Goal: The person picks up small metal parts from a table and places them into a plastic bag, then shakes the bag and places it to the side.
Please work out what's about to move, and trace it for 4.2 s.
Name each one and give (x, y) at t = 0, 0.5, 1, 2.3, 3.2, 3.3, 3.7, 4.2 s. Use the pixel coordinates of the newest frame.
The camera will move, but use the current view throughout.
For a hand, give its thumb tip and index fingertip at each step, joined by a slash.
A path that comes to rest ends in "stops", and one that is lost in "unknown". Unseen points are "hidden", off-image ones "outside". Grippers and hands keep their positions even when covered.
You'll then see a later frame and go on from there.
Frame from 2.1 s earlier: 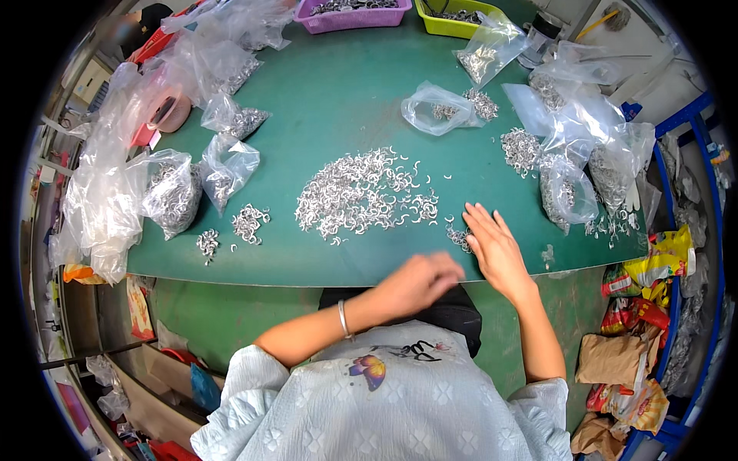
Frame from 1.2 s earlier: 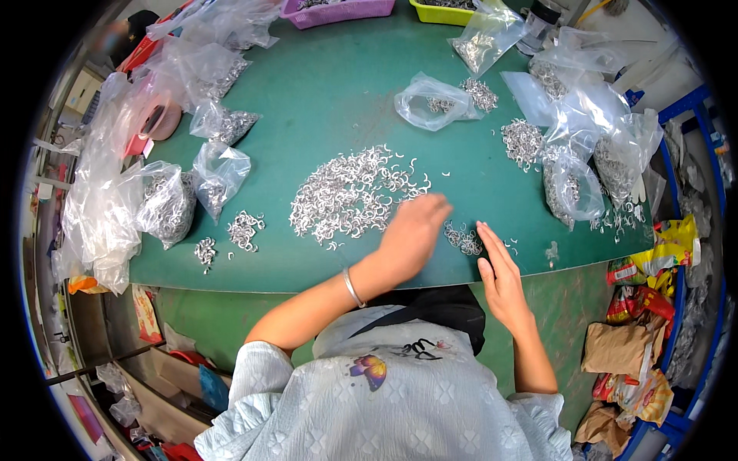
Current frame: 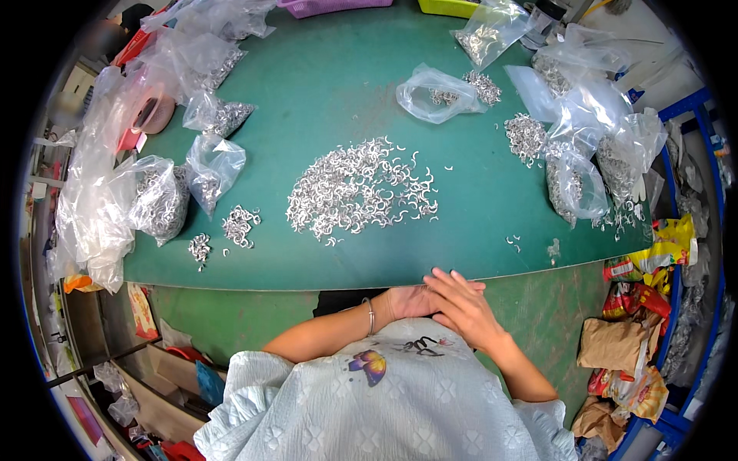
clear plastic bag with a few metal parts: (438, 95) (438, 95) (438, 95) (438, 95) (446, 95) (449, 94) (441, 96) (449, 61)
left hand: (438, 256)/(474, 278) (444, 282)/(452, 291) (426, 278)/(435, 288) (441, 295)/(450, 306) (438, 104)/(442, 91) (442, 105)/(444, 93) (410, 103)/(402, 91) (416, 48)/(410, 52)
right hand: (436, 317)/(429, 293) (479, 292)/(460, 299) (471, 286)/(454, 291) (470, 272)/(445, 284) (476, 294)/(473, 296) (482, 306)/(488, 306) (493, 205)/(492, 193) (467, 68)/(467, 89)

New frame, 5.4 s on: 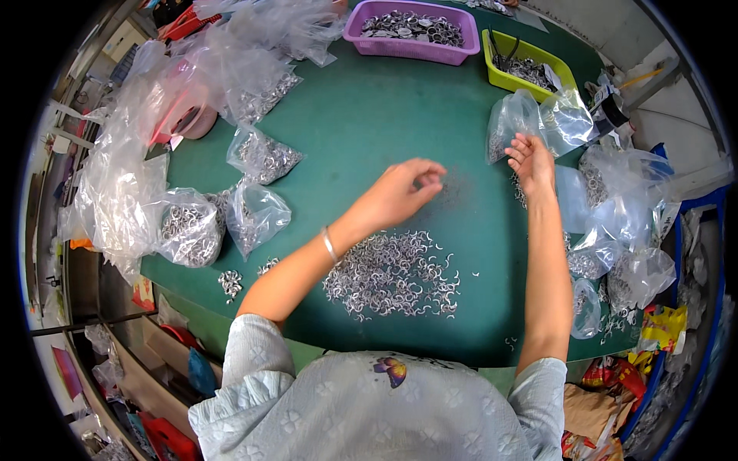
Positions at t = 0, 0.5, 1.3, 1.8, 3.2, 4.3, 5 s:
left hand: (436, 187)/(442, 172) (380, 284)/(386, 268) (371, 298)/(380, 276) (357, 307)/(360, 282) (347, 265)/(348, 258) (338, 283)/(337, 276) (382, 294)/(385, 256)
right hand: (527, 135)/(515, 135) (527, 161)/(511, 163) (423, 321)/(419, 299) (417, 320)/(413, 296) (414, 317)/(413, 296) (400, 320)/(395, 289) (427, 313)/(422, 281)

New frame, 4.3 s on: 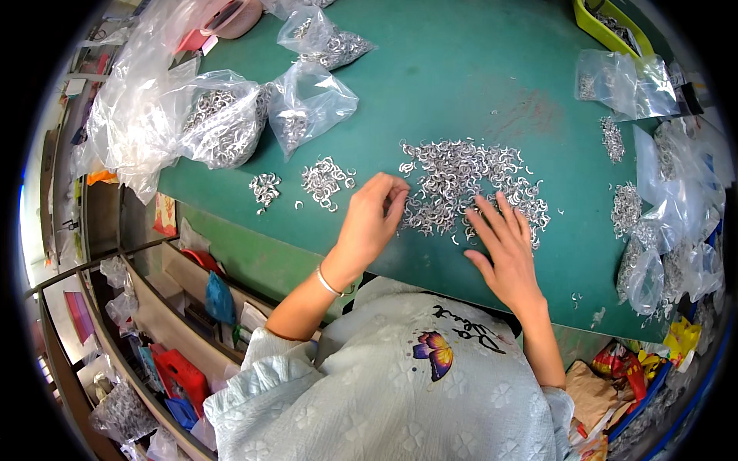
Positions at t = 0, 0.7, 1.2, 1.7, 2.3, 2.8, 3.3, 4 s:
large pile of curved silver metal parts: (469, 188) (476, 183) (486, 171) stops
left hand: (402, 196)/(403, 188) (451, 218)/(465, 171) (466, 177)/(477, 139) (435, 261)/(463, 236) (436, 260)/(465, 230) (444, 260)/(468, 236) (458, 259)/(476, 230) (456, 264)/(475, 244)
right hand: (470, 252)/(471, 213) (497, 249)/(499, 210) (482, 215)/(487, 178) (489, 282)/(495, 239) (467, 285)/(472, 244) (511, 255)/(522, 219) (503, 279)/(522, 238) (499, 284)/(514, 246)

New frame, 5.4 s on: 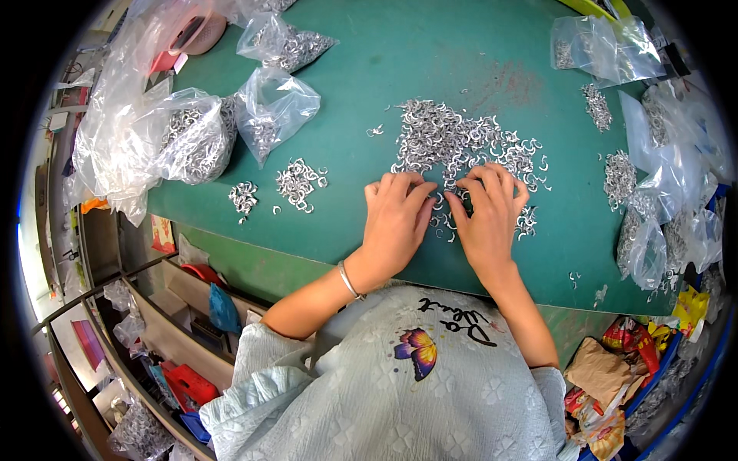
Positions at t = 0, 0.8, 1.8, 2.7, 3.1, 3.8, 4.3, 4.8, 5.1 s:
single curved metal piece: hidden (473, 202) (487, 246) (591, 231) (589, 226) (584, 218) (587, 217) stops
single curved metal piece: hidden hidden hidden hidden (487, 225) (503, 231) (497, 233) (495, 236) (496, 240)
left hand: (428, 204)/(434, 185) (434, 241)/(440, 226) (480, 244)/(480, 248) (466, 209)/(472, 201) (475, 227)/(483, 218) (496, 237)/(507, 224) (488, 239)/(499, 225) (489, 240)/(496, 226) (488, 239)/(492, 233)
right hand: (453, 196)/(463, 186) (480, 212)/(481, 204) (482, 256)/(490, 247) (594, 235)/(593, 235) (592, 231)/(593, 229) (587, 223)/(590, 220) (568, 219)/(574, 208) (505, 238)/(514, 217) (492, 246)/(502, 235)

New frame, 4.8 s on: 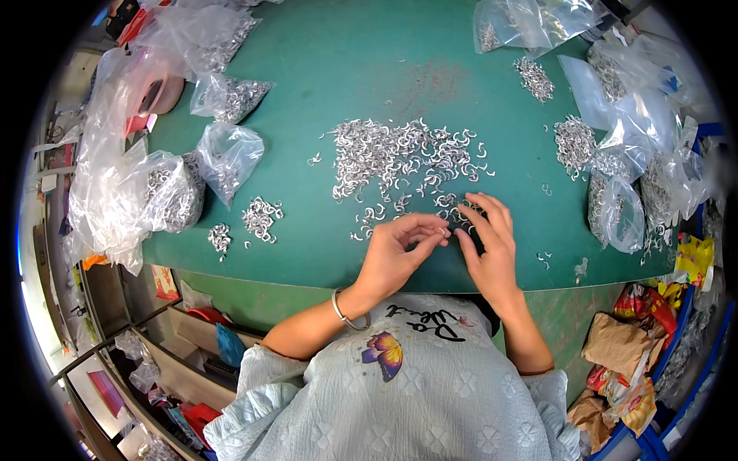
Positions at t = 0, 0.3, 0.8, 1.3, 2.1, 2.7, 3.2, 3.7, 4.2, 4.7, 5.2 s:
left hand: (440, 238)/(445, 223) (440, 238)/(444, 231) (474, 252)/(489, 243) (436, 243)/(451, 216) (440, 164)/(444, 151) (406, 177)/(410, 167) (421, 175)/(429, 164) (417, 195)/(431, 181) (428, 219)/(435, 212) (417, 209)/(433, 213) (398, 200)/(415, 208)
right hand: (459, 233)/(462, 211) (443, 244)/(451, 230) (544, 251)/(543, 251) (628, 247)/(631, 245) (463, 214)/(461, 184) (445, 196)/(441, 162) (453, 184)/(451, 163) (460, 182)/(464, 171) (453, 179)/(458, 172) (440, 184)/(436, 169) (449, 183)/(446, 158)

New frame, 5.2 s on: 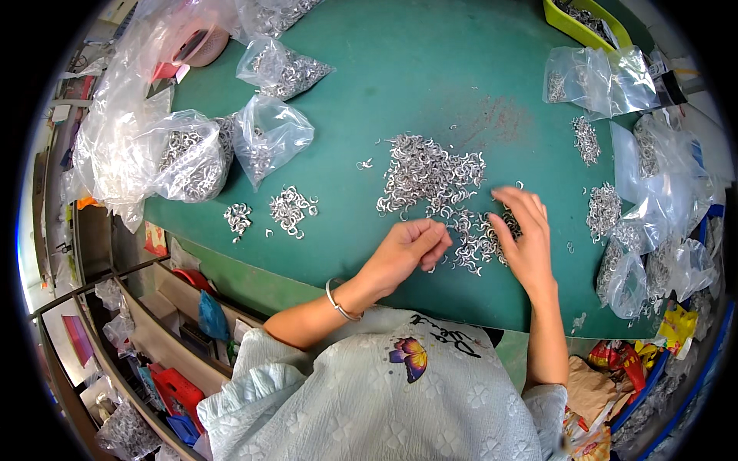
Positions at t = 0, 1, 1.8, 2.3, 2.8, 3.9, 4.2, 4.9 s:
left hand: (440, 227)/(453, 238) (412, 216)/(413, 193) (416, 233)/(424, 205) (414, 219)/(423, 198) (400, 195)/(407, 176) (402, 224)/(408, 210) (406, 230)/(409, 220) (400, 246)/(401, 240)
right hand: (489, 221)/(494, 198) (480, 224)/(474, 198) (437, 207)/(428, 170) (440, 208)/(432, 171) (460, 216)/(452, 188) (456, 200)/(464, 193) (453, 200)/(461, 195) (453, 202)/(458, 198)

